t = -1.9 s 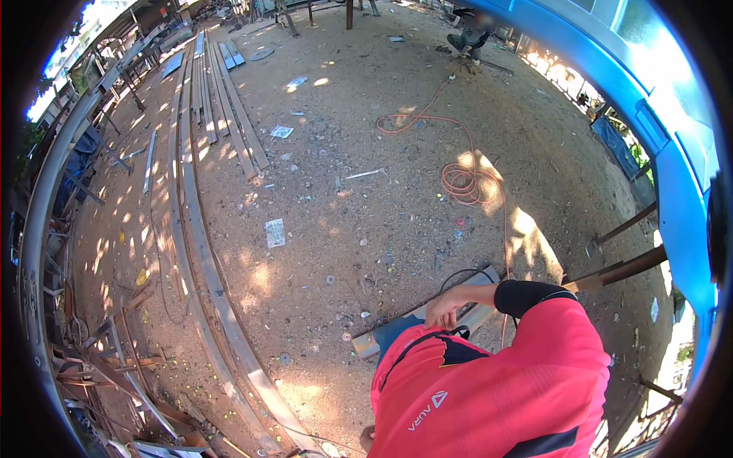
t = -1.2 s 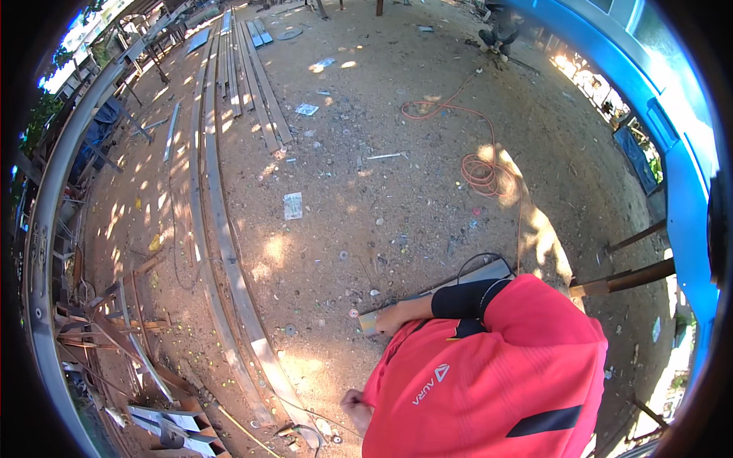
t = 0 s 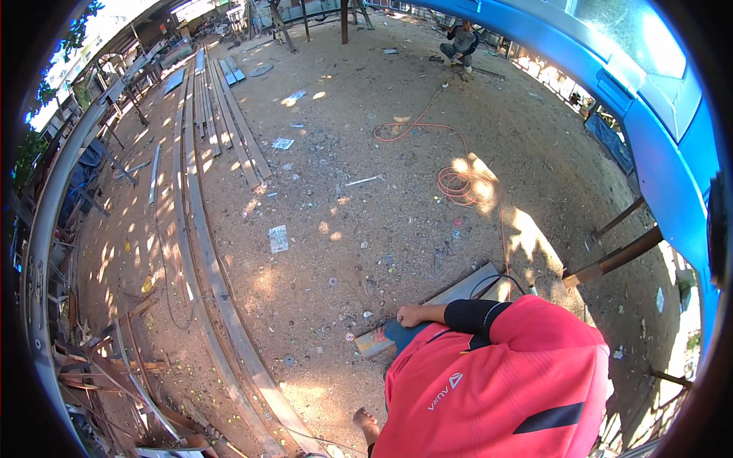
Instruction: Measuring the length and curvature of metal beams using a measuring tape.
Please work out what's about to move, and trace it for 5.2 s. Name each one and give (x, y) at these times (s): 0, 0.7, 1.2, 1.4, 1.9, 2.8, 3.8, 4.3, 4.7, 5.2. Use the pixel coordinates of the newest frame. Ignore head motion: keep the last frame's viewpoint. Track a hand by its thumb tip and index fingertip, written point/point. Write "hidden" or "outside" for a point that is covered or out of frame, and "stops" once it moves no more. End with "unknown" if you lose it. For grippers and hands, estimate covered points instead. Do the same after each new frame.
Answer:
left hand: (361, 407)/(364, 408) (382, 401)/(380, 397) (380, 416)/(378, 413) (390, 427)/(387, 423) (414, 442)/(412, 439) outside outside outside outside outside
right hand: (404, 325)/(400, 324) (405, 334)/(401, 333) (396, 347)/(394, 346) (388, 350)/(381, 347) (357, 384)/(353, 384) outside outside outside outside outside

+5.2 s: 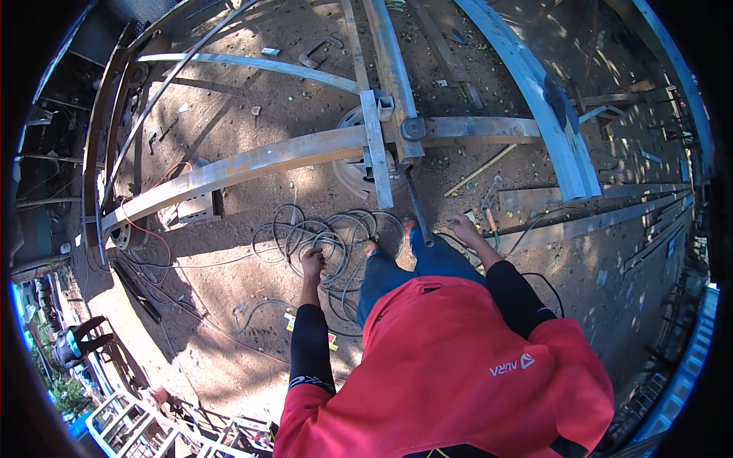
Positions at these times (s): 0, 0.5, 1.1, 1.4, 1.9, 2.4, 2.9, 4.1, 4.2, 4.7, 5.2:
orange and black tape measure: (413, 128) (413, 128) (413, 128) (413, 128) (413, 128) (415, 127) (481, 214) (145, 271) (136, 279) (113, 273) (104, 266)
left hand: (322, 253)/(323, 249) (351, 291)/(353, 288) (345, 276)/(345, 271) (352, 289)/(353, 285) (325, 337)/(324, 331) (280, 298)/(281, 294) (241, 234)/(244, 232) (142, 276)/(146, 267) (139, 283)/(143, 272) (108, 279)/(110, 266) (96, 267)/(100, 261)
right hand: (449, 226)/(447, 220) (468, 224)/(463, 221) (455, 217)/(451, 214) (450, 216)/(448, 214) (430, 164)/(432, 161) (404, 131)/(419, 113) (467, 220)/(485, 204) (135, 276)/(130, 273) (121, 283)/(118, 285) (102, 273)/(104, 271) (97, 264)/(101, 262)

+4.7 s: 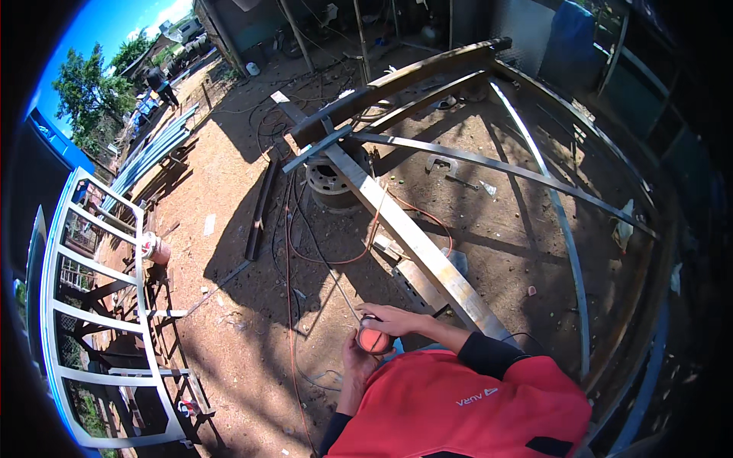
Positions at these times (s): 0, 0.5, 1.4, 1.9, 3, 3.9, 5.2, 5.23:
orange and black tape measure: (372, 338) (325, 246) (214, 184) (250, 177) (231, 196) (204, 197) (249, 193) (251, 195)
left hand: (355, 330)/(376, 323) (324, 245)/(335, 244) (229, 246)/(230, 250) (270, 188)/(268, 194) (247, 204)/(247, 210) (222, 213)/(221, 218) (270, 186)/(269, 190) (273, 188)/(271, 191)
right hand: (366, 326)/(359, 310) (331, 245)/(337, 249) (367, 108)/(367, 111) (326, 158)/(322, 162) (305, 164)/(302, 166) (307, 144)/(305, 146) (310, 284)/(311, 286) (310, 289)/(310, 291)

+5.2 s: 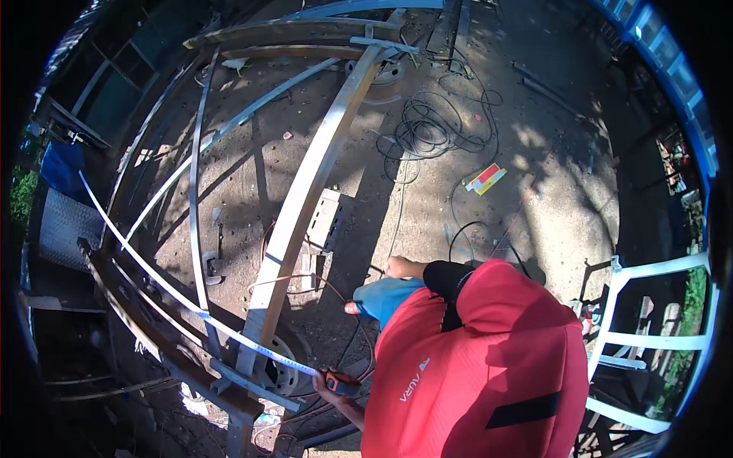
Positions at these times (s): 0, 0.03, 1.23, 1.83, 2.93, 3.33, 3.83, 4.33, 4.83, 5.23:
orange and black tape measure: (341, 384) (341, 379) (348, 331) (373, 329) (393, 139) (373, 62) (401, 35) (406, 29) (446, 82) (459, 127)
dark metal pipe lever: hidden hidden hidden (452, 30) (452, 30) (452, 30) (429, 50) (450, 16) (424, 34) (385, 64)
left hand: (316, 371)/(323, 373) (316, 367)/(322, 368) (323, 316)/(331, 318) (351, 315)/(357, 315) (372, 131)/(377, 133) (356, 56)/(361, 57) (385, 32)/(388, 35) (389, 27)/(393, 30) (429, 78)/(432, 79) (438, 124)/(441, 124)
right hand: (388, 273)/(389, 273) (392, 269)/(394, 270) (391, 246)/(393, 248) (432, 232)/(431, 233) (454, 114)/(453, 120) (452, 63)/(451, 65) (433, 29)/(434, 32) outside outside outside

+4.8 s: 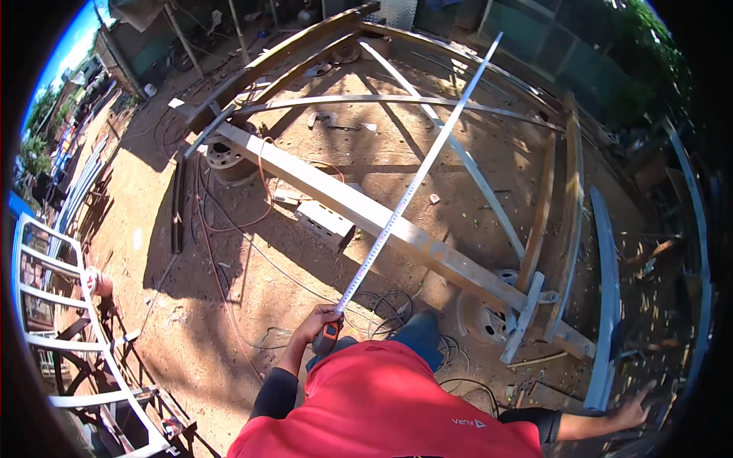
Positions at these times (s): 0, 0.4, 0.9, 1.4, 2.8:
orange and black tape measure: (328, 335) (265, 321) (182, 254) (143, 212) (147, 147)
dark metal pipe lever: (489, 355) (380, 261) (248, 137) (189, 127) (220, 133)
left hand: (341, 314)/(341, 320) (271, 296)/(274, 302) (187, 232)/(190, 239) (148, 201)/(150, 203) (155, 143)/(154, 143)
right hand: (654, 380)/(653, 382) (469, 198)/(470, 208) (249, 103)/(252, 114) (186, 107)/(187, 113) (218, 109)/(220, 115)

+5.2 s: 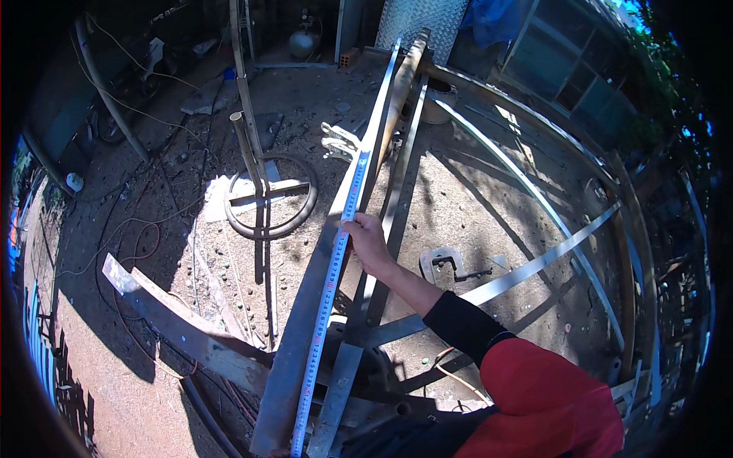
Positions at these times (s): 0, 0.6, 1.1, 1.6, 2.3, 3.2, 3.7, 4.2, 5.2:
orange and black tape measure: (331, 281) (336, 244) (345, 245) (334, 253) (322, 265) (318, 269) (352, 254) (353, 264) (340, 261)
left hand: (293, 456)/outside outside outside outside outside outside outside unknown
right hand: (344, 220)/(342, 229) (377, 127)/(377, 130) (380, 135)/(375, 137) (375, 143)/(371, 144) (349, 174)/(349, 177) (341, 199)/(338, 210) (388, 132)/(385, 135) (391, 155)/(387, 156) (370, 164)/(370, 171)

